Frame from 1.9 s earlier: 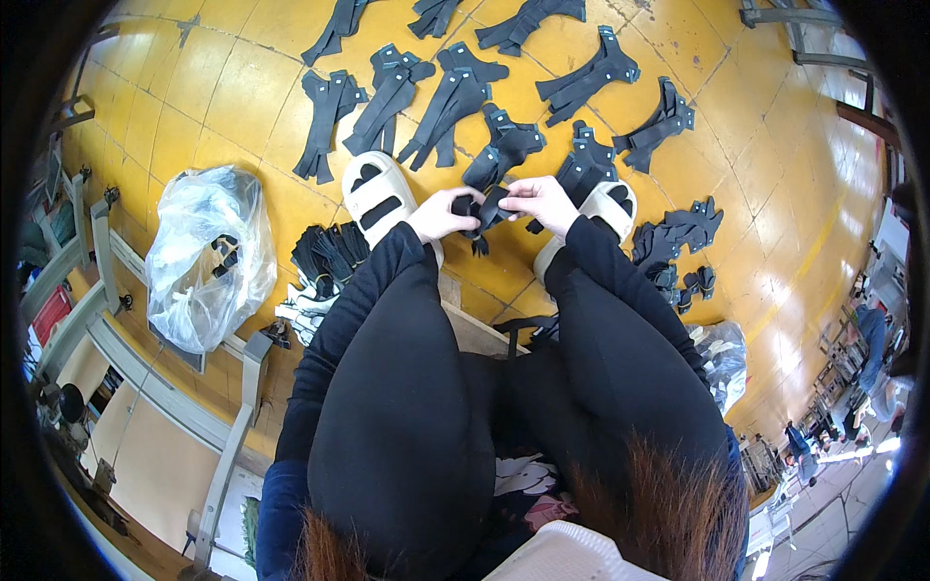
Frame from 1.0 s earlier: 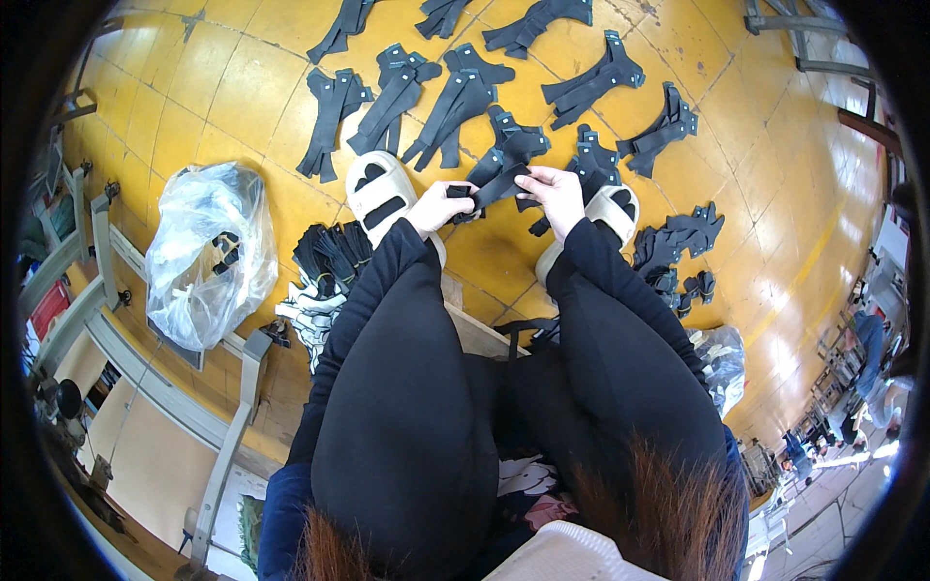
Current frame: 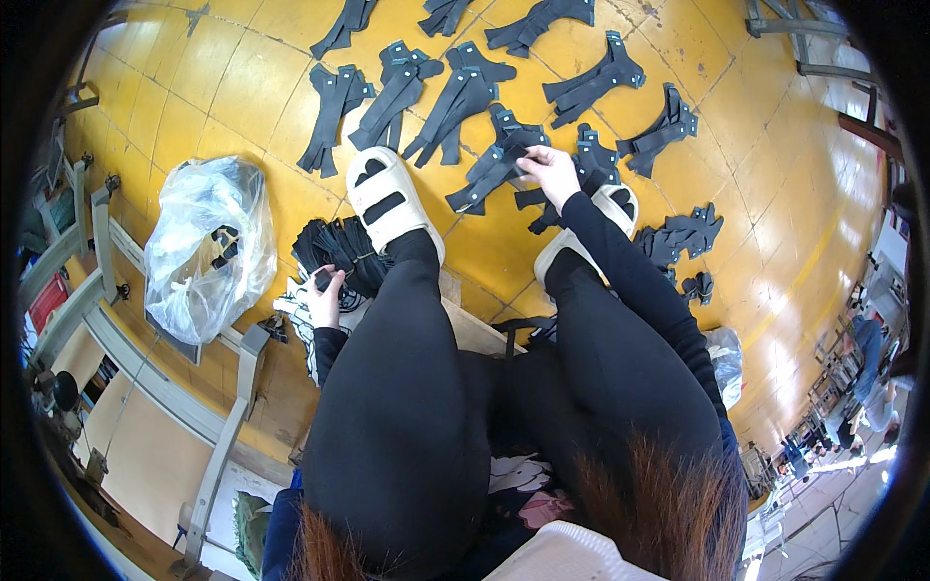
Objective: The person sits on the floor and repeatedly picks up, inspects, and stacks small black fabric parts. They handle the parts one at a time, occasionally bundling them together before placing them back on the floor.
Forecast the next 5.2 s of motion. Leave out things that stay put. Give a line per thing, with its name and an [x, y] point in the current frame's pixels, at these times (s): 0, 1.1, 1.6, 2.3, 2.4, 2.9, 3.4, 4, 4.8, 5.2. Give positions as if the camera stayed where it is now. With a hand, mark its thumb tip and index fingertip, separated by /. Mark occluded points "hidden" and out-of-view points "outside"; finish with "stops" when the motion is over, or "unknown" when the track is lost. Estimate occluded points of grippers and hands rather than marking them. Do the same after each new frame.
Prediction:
black fabric strips with white labels: [520, 148] [491, 170] [492, 173] [499, 186] [502, 185] [540, 163] [461, 172] [445, 180] [435, 175] [440, 182]
left hand: [339, 272]/[331, 267] [456, 180]/[465, 209] [477, 167]/[489, 160] [500, 206]/[503, 198] [501, 209]/[503, 205] [525, 149]/[509, 147] [451, 194]/[439, 171] [435, 215]/[396, 223] [436, 197]/[424, 193] [430, 198]/[432, 187]
right hand: [519, 160]/[518, 153] [518, 169]/[515, 169] [505, 208]/[503, 205] [509, 192]/[507, 187] [512, 193]/[514, 192] [550, 160]/[555, 154] [476, 182]/[486, 166] [454, 190]/[466, 181] [458, 192]/[451, 169] [458, 190]/[448, 181]

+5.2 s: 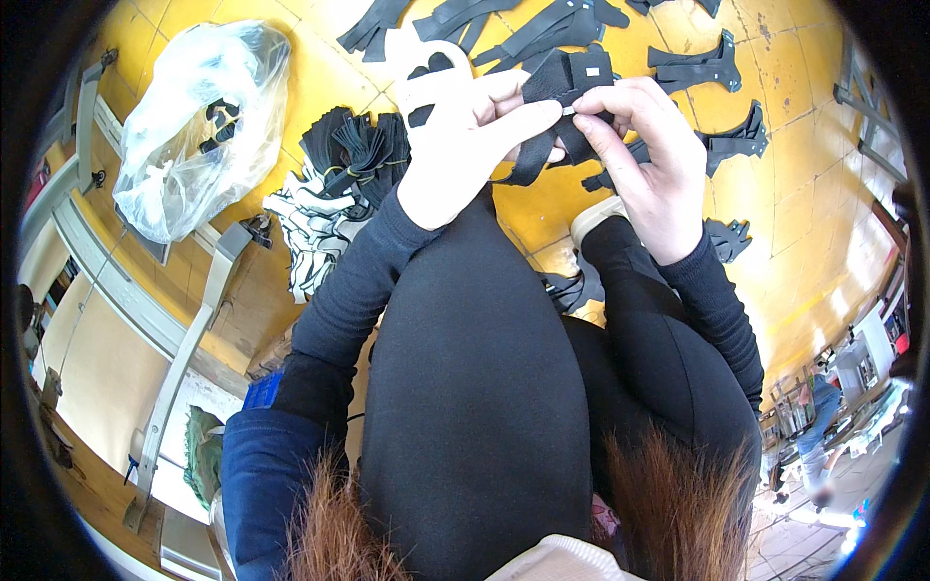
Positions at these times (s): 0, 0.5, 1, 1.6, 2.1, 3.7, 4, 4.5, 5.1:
left hand: [550, 118]/[548, 106] [562, 129]/[545, 131] [558, 113]/[535, 109] [564, 134]/[524, 133] [580, 140]/[569, 120] [611, 125]/[609, 110] [599, 124]/[612, 127] [405, 97]/[413, 85] [350, 173]/[345, 151]
right hand: [591, 123]/[588, 109] [586, 131]/[589, 121] [585, 146]/[587, 135] [598, 120]/[600, 108] [609, 128]/[607, 115] [683, 133]/[681, 112] [612, 144]/[612, 115] [620, 150]/[620, 126] [609, 145]/[601, 127]

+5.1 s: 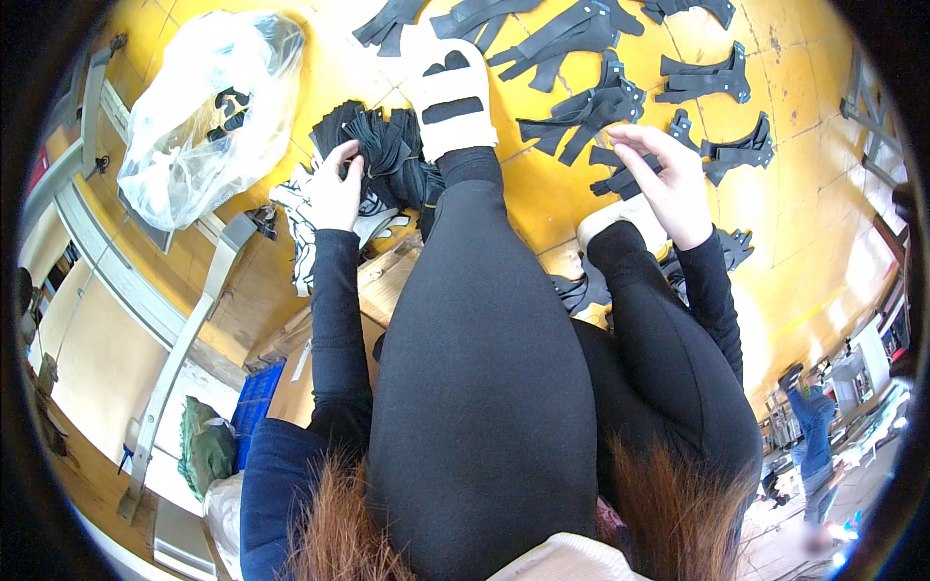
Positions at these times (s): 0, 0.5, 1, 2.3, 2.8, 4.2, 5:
stack of black fabric strips: hidden hidden hidden [616, 165] [634, 167] [679, 144] [611, 60]
left hand: [360, 168]/[356, 145] [377, 179]/[369, 160] [564, 119]/[575, 94] [605, 147]/[607, 135] [654, 157]/[646, 170] [692, 123]/[686, 147] [634, 50]/[630, 73]
right hand: [623, 151]/[615, 133] [705, 171]/[706, 161] [648, 162]/[663, 147] [636, 150]/[643, 143] [699, 146]/[702, 140] [702, 136]/[701, 124] [675, 130]/[680, 122]

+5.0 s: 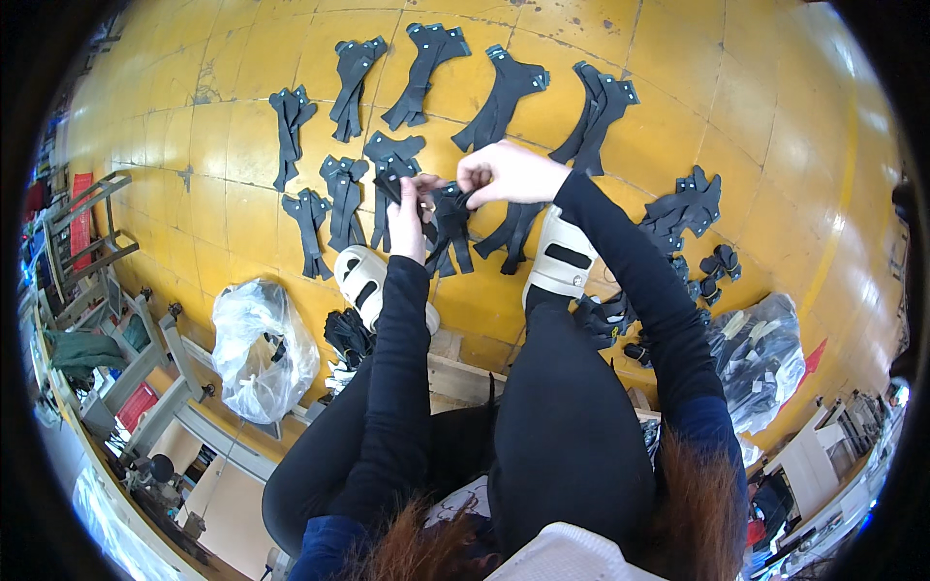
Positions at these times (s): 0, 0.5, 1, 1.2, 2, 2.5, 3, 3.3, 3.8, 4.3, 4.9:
stack of black fabric strips: [404, 198] [393, 218] [380, 227] [416, 220] [359, 192] [364, 197] [434, 187] [459, 192] [332, 195] [340, 196] [359, 248]
left hand: [406, 178]/[432, 185] [402, 195]/[408, 202] [381, 197]/[394, 206] [420, 198]/[439, 207] [382, 190]/[367, 194] [375, 196]/[365, 195] [430, 158]/[461, 166] [453, 167]/[474, 164] [350, 197]/[330, 199] [347, 203]/[330, 204] [383, 242]/[376, 239]
right hand: [472, 201]/[475, 188] [454, 206]/[454, 189] [460, 232]/[461, 225] [457, 246]/[458, 240] [527, 170]/[522, 162] [508, 180]/[505, 171] [483, 173]/[483, 161] [471, 194]/[482, 173] [514, 175]/[513, 163] [510, 177]/[508, 165] [405, 231]/[404, 227]

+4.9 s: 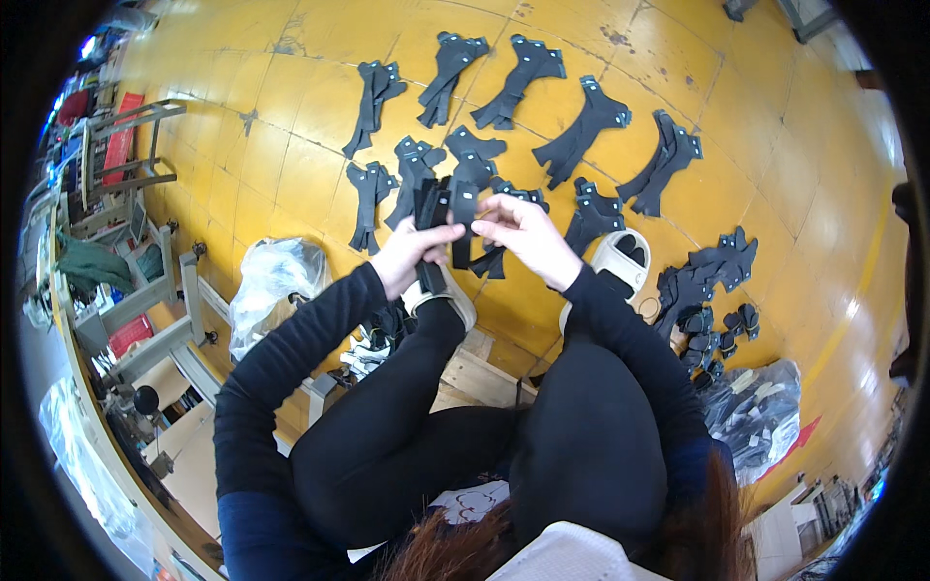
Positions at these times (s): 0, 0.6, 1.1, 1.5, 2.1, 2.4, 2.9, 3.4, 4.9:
stack of black fabric strips: [432, 229] [466, 236] [490, 224] [548, 219] [535, 215] [514, 214] [597, 186] [625, 198] [599, 196]
left hand: [457, 229]/[450, 225] [480, 235]/[487, 221] [475, 263]/[484, 253] [382, 197]/[362, 194] [389, 187]/[379, 185] [480, 199]/[489, 192] [559, 134]/[548, 119] [519, 91]/[514, 83] [568, 181]/[570, 171]
right hand: [483, 224]/[480, 221] [484, 234]/[490, 212] [501, 216]/[486, 222] [557, 189]/[543, 191] [543, 197]/[528, 201] [526, 200]/[509, 198] [610, 178]/[596, 169] [651, 183]/[624, 172] [623, 185]/[605, 174]

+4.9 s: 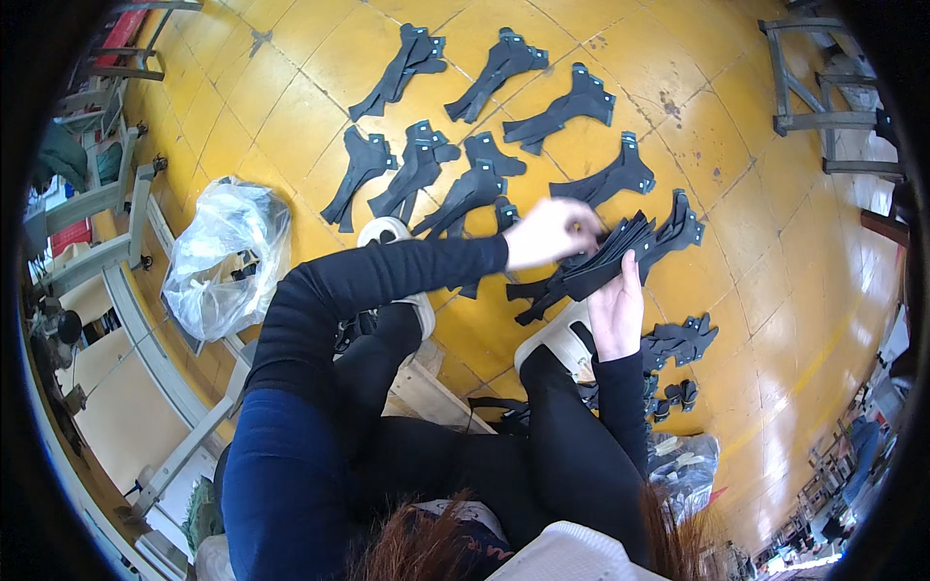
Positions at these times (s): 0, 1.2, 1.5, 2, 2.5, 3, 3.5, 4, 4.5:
stack of black fabric strips: [607, 257] [591, 266] [606, 263] [627, 242] [605, 327] [612, 348] [613, 333] [610, 324] [597, 325]
left hand: [584, 233]/[588, 223] [402, 58]/[398, 63] [479, 78]/[470, 54] [629, 255]/[632, 259] [609, 343]/[607, 337] [621, 335]/[619, 349] [617, 328]/[616, 323] [614, 344]/[621, 318] [603, 350]/[610, 312]
right hand: [635, 256]/[620, 238] [618, 260]/[603, 247] [626, 258]/[613, 239] [637, 262]/[633, 241] [594, 383]/[595, 376] [589, 360]/[594, 360] [630, 345]/[644, 341] [619, 339]/[619, 344] [615, 331]/[599, 335]

